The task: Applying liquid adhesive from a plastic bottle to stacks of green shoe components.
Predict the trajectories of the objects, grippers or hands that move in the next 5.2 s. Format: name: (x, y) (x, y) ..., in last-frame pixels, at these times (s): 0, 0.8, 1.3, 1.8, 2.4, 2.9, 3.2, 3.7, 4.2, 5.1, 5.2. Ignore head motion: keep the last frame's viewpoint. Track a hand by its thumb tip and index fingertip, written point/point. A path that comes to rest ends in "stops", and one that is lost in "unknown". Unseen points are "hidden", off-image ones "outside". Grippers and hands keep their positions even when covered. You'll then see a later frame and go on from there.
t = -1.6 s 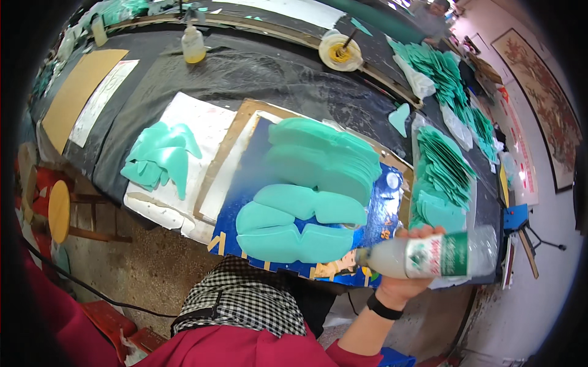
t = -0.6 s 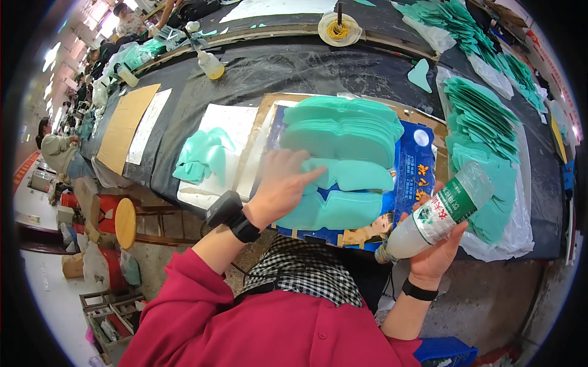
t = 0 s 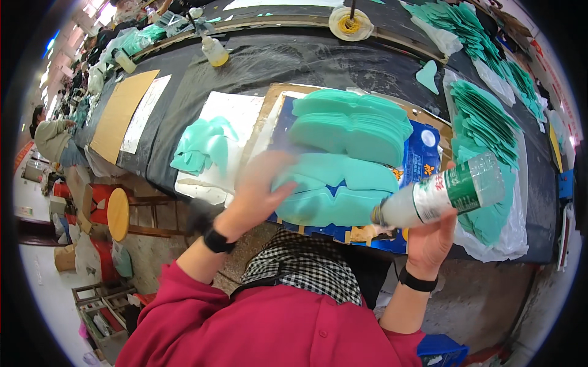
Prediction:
clear plastic bottle with green label: (441, 195) (426, 145) (431, 164) (308, 122) (311, 156) (466, 221) (464, 227) (472, 234) (448, 209) (445, 192) (447, 193)
left hand: (290, 185)/(292, 164) (235, 189)/(235, 166) (247, 171)/(246, 152) (271, 170)/(272, 150) (275, 155)/(278, 129) (300, 157)/(304, 141) (304, 160)/(308, 140) (293, 190)/(307, 166) (299, 186)/(312, 181) (282, 163)/(281, 143) (284, 164)/(282, 144)
right hand: (455, 213)/(449, 169) (397, 145)/(419, 131) (392, 170)/(416, 150) (304, 157)/(325, 113) (300, 182)/(317, 144) (458, 218)/(474, 205) (455, 226)/(473, 214) (451, 230)/(486, 212) (420, 211)/(455, 183) (414, 198)/(436, 180) (416, 199)/(439, 180)

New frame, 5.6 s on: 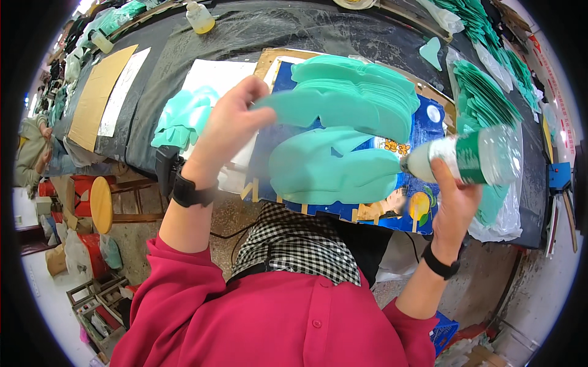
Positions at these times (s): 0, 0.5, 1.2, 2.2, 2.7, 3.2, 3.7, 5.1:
clear plastic bottle with green label: (462, 158) (243, 160) (470, 194) (475, 201) (435, 192) (439, 201) (458, 207) (384, 166)
green wing-shaped shoe piece: (319, 107) (297, 106) stops
green wing-shaped shoe piece: (338, 172) (338, 172) (343, 173) (346, 173) (349, 168) (362, 171) (359, 183) (334, 192)
left hand: (274, 120)/(270, 110) (245, 114)/(242, 85) (300, 186)/(298, 162) (307, 173)/(314, 156) (342, 163)/(347, 148) (362, 162)/(363, 150) (348, 191)/(357, 174) (236, 192)/(241, 177)
right hand: (434, 160)/(454, 144) (273, 185)/(284, 134) (485, 200)/(481, 183) (476, 212)/(479, 187) (389, 203)/(410, 180) (396, 204)/(419, 183) (440, 204)/(458, 190) (334, 196)/(345, 159)

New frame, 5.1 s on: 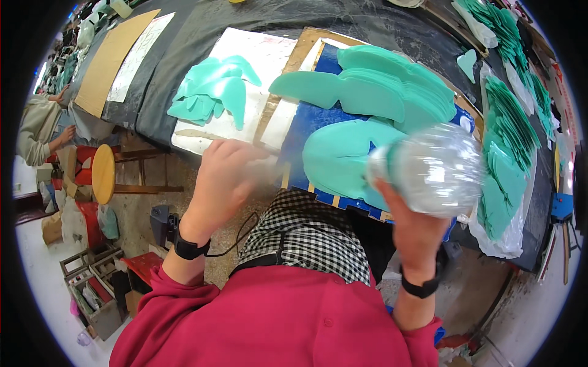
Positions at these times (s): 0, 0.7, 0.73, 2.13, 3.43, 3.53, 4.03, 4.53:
clear plastic bottle with green label: (427, 170) (290, 138) (258, 134) (430, 100) (477, 228) (488, 232) (378, 111) (414, 165)
green wing-shaped shoe piece: (338, 92) (338, 92) (338, 92) (338, 92) (356, 112) (369, 149) (359, 159) (351, 166)
left hand: (262, 176)/(270, 160) (241, 140)/(244, 126) (244, 141)/(248, 127) (327, 6)/outside (272, 99)/(284, 94) (297, 136)/(306, 128) (298, 164)/(313, 152) (250, 153)/(256, 138)
right hand: (372, 192)/(390, 157) (318, 179)/(336, 138) (288, 171)/(303, 119) (392, 128)/(409, 87) (438, 227)/(476, 199) (471, 226)/(499, 207) (339, 157)/(367, 123) (358, 186)/(382, 150)

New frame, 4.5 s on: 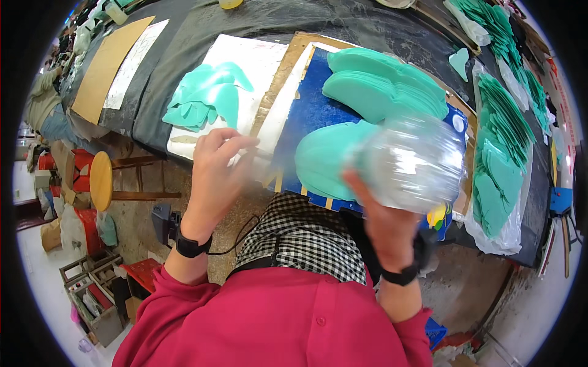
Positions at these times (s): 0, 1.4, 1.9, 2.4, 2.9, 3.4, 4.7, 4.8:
clear plastic bottle with green label: (406, 165) (427, 137) (474, 208) (491, 229) (348, 120) (390, 124) (403, 166) (451, 205)
green wing-shaped shoe piece: (345, 165) (345, 165) (352, 173) (353, 181) (348, 180) (343, 179) stops
left hand: (245, 158)/(251, 143) (268, 148)/(277, 138) (308, 155)/(310, 140) (310, 160)/(338, 156) (291, 182)/(319, 175) (255, 170)/(280, 160) (241, 135)/(250, 115) (255, 107)/(258, 85)
right hand: (351, 188)/(374, 152) (387, 173)/(415, 143) (439, 203)/(457, 192) (479, 215)/(492, 204) (325, 161)/(347, 127) (340, 160)/(366, 128) (346, 194)/(363, 159) (405, 207)/(420, 192)

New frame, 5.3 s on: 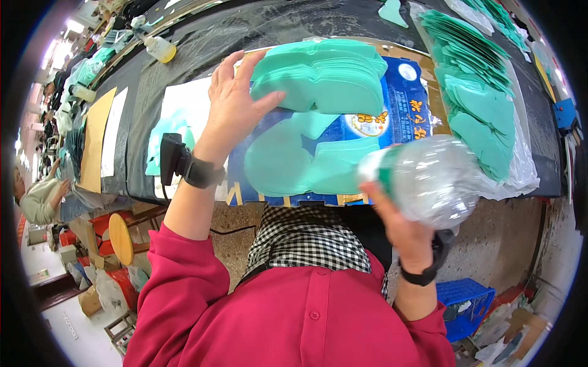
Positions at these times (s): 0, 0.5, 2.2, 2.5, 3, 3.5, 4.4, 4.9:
clear plastic bottle with green label: (423, 179) (480, 208) (203, 128) (223, 145) (426, 135) (194, 149) (474, 179) (346, 138)
green wing-shaped shoe piece: (315, 95) (326, 101) (278, 173) (278, 173) (278, 173) (278, 173) (291, 168) (285, 178)
left hand: (277, 95)/(263, 52) (310, 103)/(294, 48) (208, 178)/(202, 164) (233, 174)/(228, 158) (222, 172)/(226, 160) (197, 174)/(199, 156) (256, 159)/(264, 144) (260, 191)/(280, 174)
right hand: (365, 195)/(386, 166) (476, 211)/(485, 187) (218, 169)/(218, 131) (242, 179)/(245, 139) (380, 151)/(402, 126) (221, 173)/(227, 133) (454, 171)/(470, 153) (302, 176)/(318, 144)

